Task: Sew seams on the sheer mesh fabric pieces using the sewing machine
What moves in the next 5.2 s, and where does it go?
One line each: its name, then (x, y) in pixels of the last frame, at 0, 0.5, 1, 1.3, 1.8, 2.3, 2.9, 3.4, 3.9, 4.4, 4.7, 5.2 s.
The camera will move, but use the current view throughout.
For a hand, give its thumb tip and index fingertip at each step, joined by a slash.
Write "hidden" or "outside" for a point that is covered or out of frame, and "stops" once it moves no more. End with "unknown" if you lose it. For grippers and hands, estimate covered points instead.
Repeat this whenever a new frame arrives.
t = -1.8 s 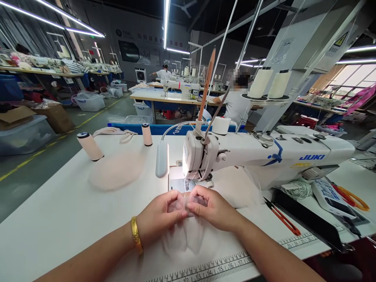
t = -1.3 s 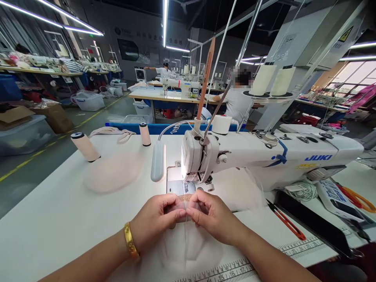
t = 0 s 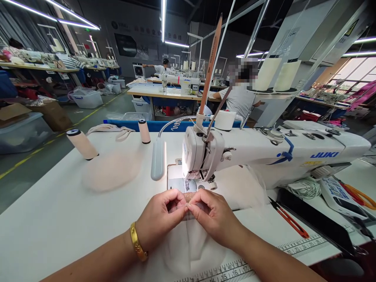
sheer pale pink mesh piece: (190, 238) (190, 239) (190, 239) (189, 235) (191, 227) (193, 221) (190, 216) (191, 194) (191, 191) (194, 220) (193, 215) (191, 202)
left hand: (191, 207)/(182, 211) (192, 208)/(186, 207) (190, 207)/(179, 207) (185, 204)/(182, 202) (186, 201)/(188, 210) (185, 203)/(191, 203) (189, 245)/(187, 214) (182, 199)/(187, 200) (186, 195)/(186, 203) (184, 208)/(190, 216) (183, 209)/(192, 214) (181, 198)/(191, 200)
right hand: (190, 205)/(194, 212) (190, 205)/(194, 212) (190, 205)/(195, 212) (192, 200)/(194, 208) (196, 198)/(191, 198) (200, 195)/(192, 197) (194, 215)/(196, 206) (200, 194)/(196, 198) (202, 190)/(197, 196) (197, 211)/(201, 220) (198, 210)/(204, 219) (191, 218)/(193, 205)

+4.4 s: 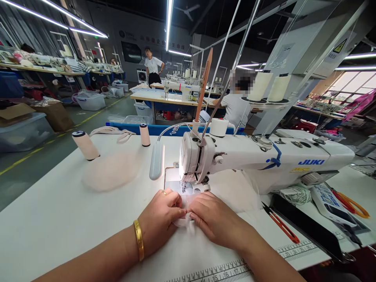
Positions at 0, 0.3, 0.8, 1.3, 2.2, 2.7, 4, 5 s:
sheer pale pink mesh piece: (188, 221) (188, 216) (187, 204) (185, 195) (184, 201) (184, 197) (183, 206) (186, 204)
left hand: (180, 209)/(185, 217) (178, 210)/(187, 215) (177, 199)/(186, 202) (181, 198)/(182, 207) (178, 203)/(186, 208) (175, 197)/(183, 204) (176, 202)/(174, 212) (174, 209)/(185, 216)
right hand: (192, 212)/(196, 221) (193, 211)/(198, 220) (186, 220)/(188, 207) (192, 199)/(190, 207) (194, 208)/(188, 212) (193, 203)/(186, 207) (197, 210)/(191, 216) (199, 209)/(191, 215)

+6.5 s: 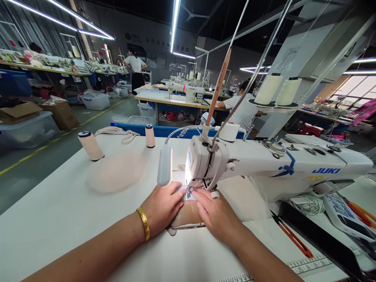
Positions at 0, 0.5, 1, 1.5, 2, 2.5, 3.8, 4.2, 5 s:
sheer pale pink mesh piece: (188, 193) (175, 210) (169, 223) (184, 240) (188, 239) (187, 239) (188, 239) (190, 241) (196, 242)
left hand: (179, 198)/(185, 194) (173, 211)/(166, 217) (161, 192)/(162, 199) (178, 204)/(176, 214) (181, 207)/(190, 206) (180, 206)/(191, 202) (182, 206)/(190, 211) (183, 205)/(189, 211) (187, 210)/(188, 217)
right hand: (204, 203)/(191, 196) (191, 223)/(177, 223) (191, 239)/(182, 250) (190, 215)/(190, 213) (193, 209)/(193, 218) (194, 211)/(194, 222) (193, 216)/(188, 209) (195, 212)/(195, 217) (193, 203)/(198, 207)

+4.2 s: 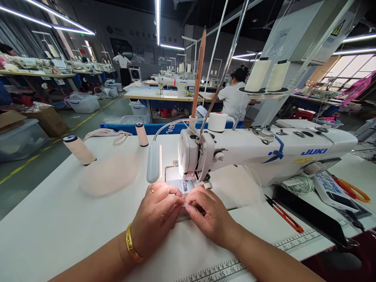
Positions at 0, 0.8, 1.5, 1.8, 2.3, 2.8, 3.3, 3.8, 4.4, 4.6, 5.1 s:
sheer pale pink mesh piece: (186, 233) (193, 233) (192, 220) (193, 219) (192, 218) (188, 213) (190, 192) (187, 204) (187, 196) (188, 198) (186, 194)
left hand: (178, 200)/(184, 205) (183, 205)/(185, 211) (182, 205)/(187, 207) (183, 205)/(189, 201) (183, 204)/(189, 199) (181, 205)/(188, 208) (182, 198)/(184, 201) (183, 205)/(189, 212) (182, 196)/(187, 204) (179, 197)/(185, 205) (181, 196)/(188, 202)
right hand: (190, 205)/(190, 210) (189, 197)/(194, 200) (195, 199)/(187, 204) (196, 196)/(188, 196) (196, 194)/(188, 194) (189, 222)/(189, 211) (195, 192)/(193, 202) (189, 221)/(194, 218) (194, 205)/(192, 212) (198, 202)/(195, 211) (194, 202)/(186, 209)

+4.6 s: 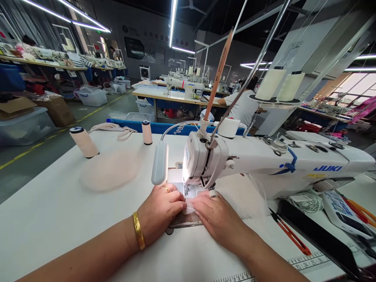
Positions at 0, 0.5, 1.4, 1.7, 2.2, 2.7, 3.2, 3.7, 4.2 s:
sheer pale pink mesh piece: (189, 202) (188, 199) (188, 202) (189, 202) (189, 203) (188, 197) (186, 193) (185, 204) (188, 204)
left hand: (181, 201)/(186, 209) (183, 200)/(189, 206) (179, 201)/(184, 212) (180, 203)/(185, 213) (180, 204)/(187, 211) (180, 197)/(184, 205) (183, 202)/(177, 195) (181, 214)/(181, 219) (183, 213)/(186, 222)
right hand: (200, 208)/(195, 217) (195, 207)/(186, 214) (203, 207)/(191, 213) (204, 208)/(198, 218) (205, 210)/(197, 216) (206, 207)/(196, 210) (205, 206)/(190, 200) (200, 212)/(195, 220) (201, 212)/(193, 218)

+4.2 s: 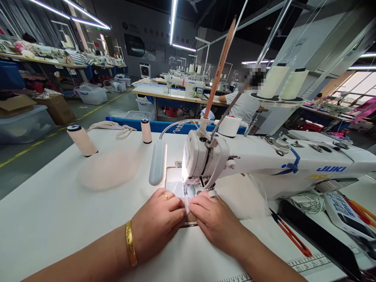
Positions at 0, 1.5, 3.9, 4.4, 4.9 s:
sheer pale pink mesh piece: (187, 204) (170, 222) hidden hidden hidden
sheer pale pink mesh piece: (244, 196) (244, 196) (244, 196) (237, 191) (232, 219)
left hand: (182, 213)/(185, 223) (156, 232)/(160, 239) unknown
right hand: (200, 212)/(192, 218) (175, 242)/(167, 221) unknown

